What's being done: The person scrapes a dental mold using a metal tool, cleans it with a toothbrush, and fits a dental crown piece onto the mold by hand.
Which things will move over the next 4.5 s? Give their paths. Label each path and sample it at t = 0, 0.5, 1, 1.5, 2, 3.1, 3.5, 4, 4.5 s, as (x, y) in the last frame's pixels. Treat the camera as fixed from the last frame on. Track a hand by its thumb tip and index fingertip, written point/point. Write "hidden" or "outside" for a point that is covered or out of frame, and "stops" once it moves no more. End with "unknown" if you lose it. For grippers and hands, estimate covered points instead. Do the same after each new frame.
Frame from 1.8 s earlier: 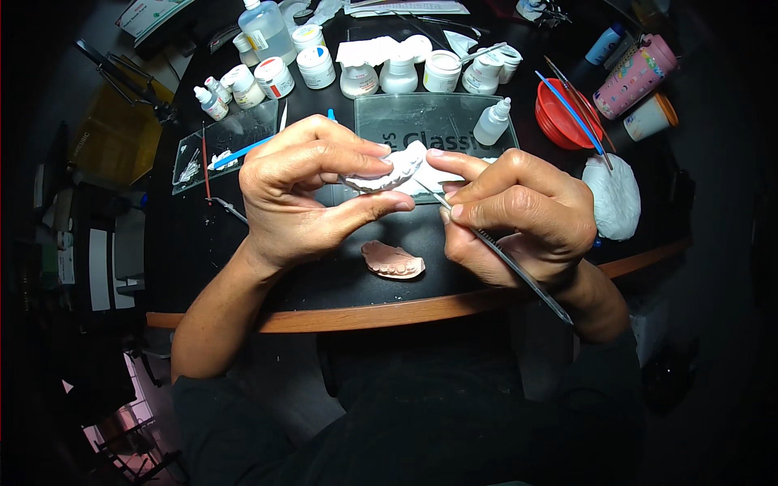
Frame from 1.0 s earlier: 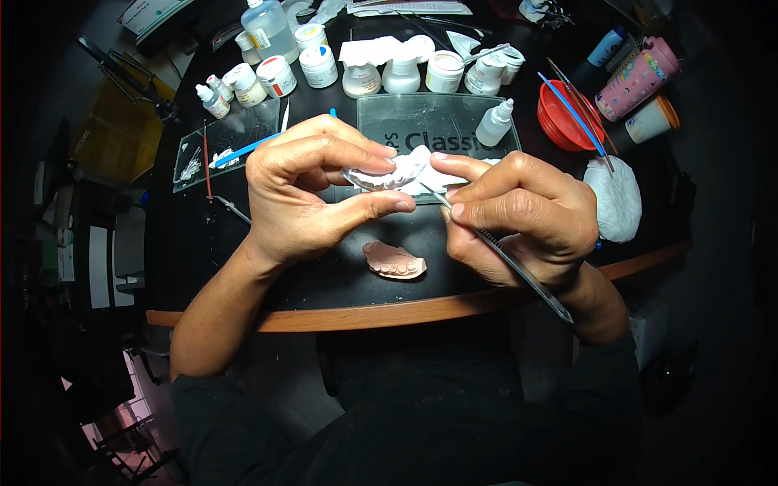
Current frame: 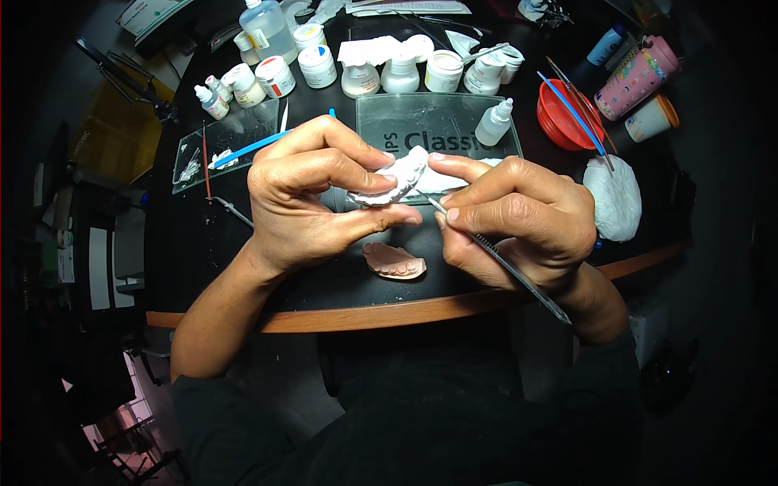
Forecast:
right hand: (434, 222)/(450, 219) (444, 222)/(459, 221) (450, 216)/(461, 213) (443, 222)/(458, 221) (448, 223)/(466, 222) (447, 221)/(456, 215) (444, 216)/(442, 207) (449, 216)/(452, 218) (446, 220)/(461, 220)

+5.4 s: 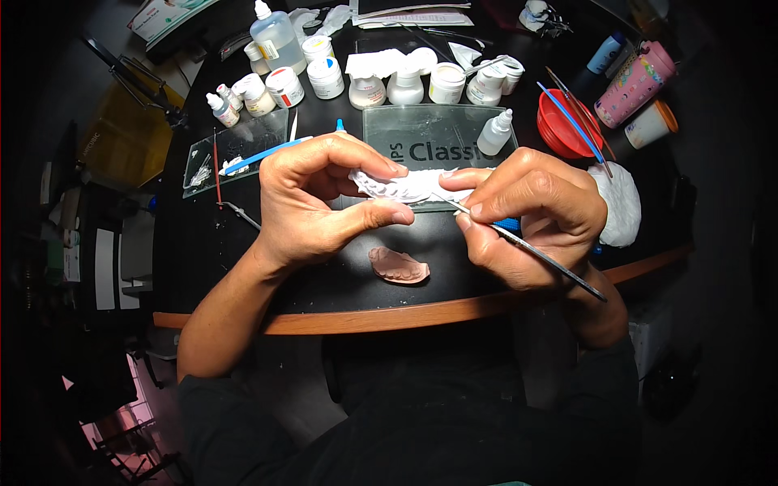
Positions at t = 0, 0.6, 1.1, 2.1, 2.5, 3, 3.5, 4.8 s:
white plaster dental mold: (395, 187) (389, 167) (392, 169) (387, 163) (395, 168) (393, 190) (392, 194) (386, 169)
metal scalpel: (523, 244) (524, 240) (527, 245) (468, 259) stops
blue toothbrush: (509, 226) (509, 226) (509, 226) (523, 227) (484, 197) (455, 206) (458, 217) (481, 218)
left hand: (399, 212)/(387, 176) (394, 195)/(382, 153) (395, 183)/(394, 157) (391, 178)/(383, 145) (400, 191)/(389, 155) (400, 214)/(392, 152) (403, 218)/(402, 150) (391, 186)/(388, 143)
right hand: (465, 217)/(472, 216) (469, 209)/(470, 203) (469, 262)/(479, 243) (528, 226)/(540, 204) (485, 219)/(482, 200) (459, 219)/(464, 206) (464, 221)/(459, 206) (488, 224)/(488, 212)

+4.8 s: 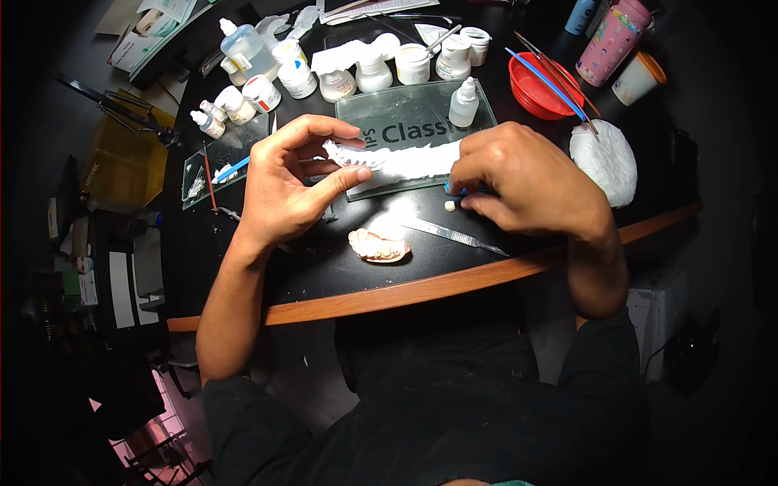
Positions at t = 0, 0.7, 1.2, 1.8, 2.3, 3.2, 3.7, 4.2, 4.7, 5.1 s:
white plaster dental mold: (356, 156) (361, 164) (370, 174) (381, 193) (378, 182) (371, 174) (374, 172) (381, 177) (386, 179) (380, 173)
small ivory dental crown: (450, 205) (448, 207) (434, 199) (405, 202) (402, 187) (392, 172) (388, 166) (393, 170) (387, 173) hidden
left hand: (363, 171)/(354, 131) (365, 187)/(358, 140) (371, 200)/(366, 153) (394, 217)/(389, 166) (387, 204)/(380, 172) (380, 194)/(359, 169) (375, 188)/(364, 156) (380, 193)/(374, 162) (382, 201)/(374, 167) (378, 193)/(369, 158)
right hand: (469, 197)/(467, 184) (457, 206)/(458, 197) (444, 202)/(442, 186) (414, 200)/(411, 188) (415, 188)/(406, 175) (406, 191)/(391, 163) (400, 192)/(390, 167) (405, 191)/(396, 171) (406, 193)/(393, 168) (406, 188)/(394, 155)

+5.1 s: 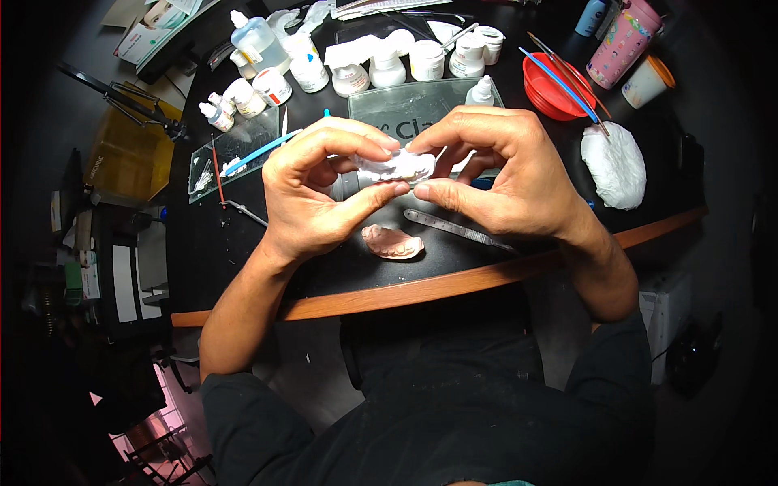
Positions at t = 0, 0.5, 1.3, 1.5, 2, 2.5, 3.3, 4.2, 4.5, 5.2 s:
white plaster dental mold: (397, 168) (400, 183) (405, 188) (405, 187) (401, 182) (400, 183) (404, 164) stops
left hand: (394, 188)/(387, 153) (393, 181)/(381, 120) (392, 179)/(391, 135) (392, 180)/(391, 138) (386, 179)/(389, 141) (395, 178)/(387, 141) (395, 177)/(393, 160) stops

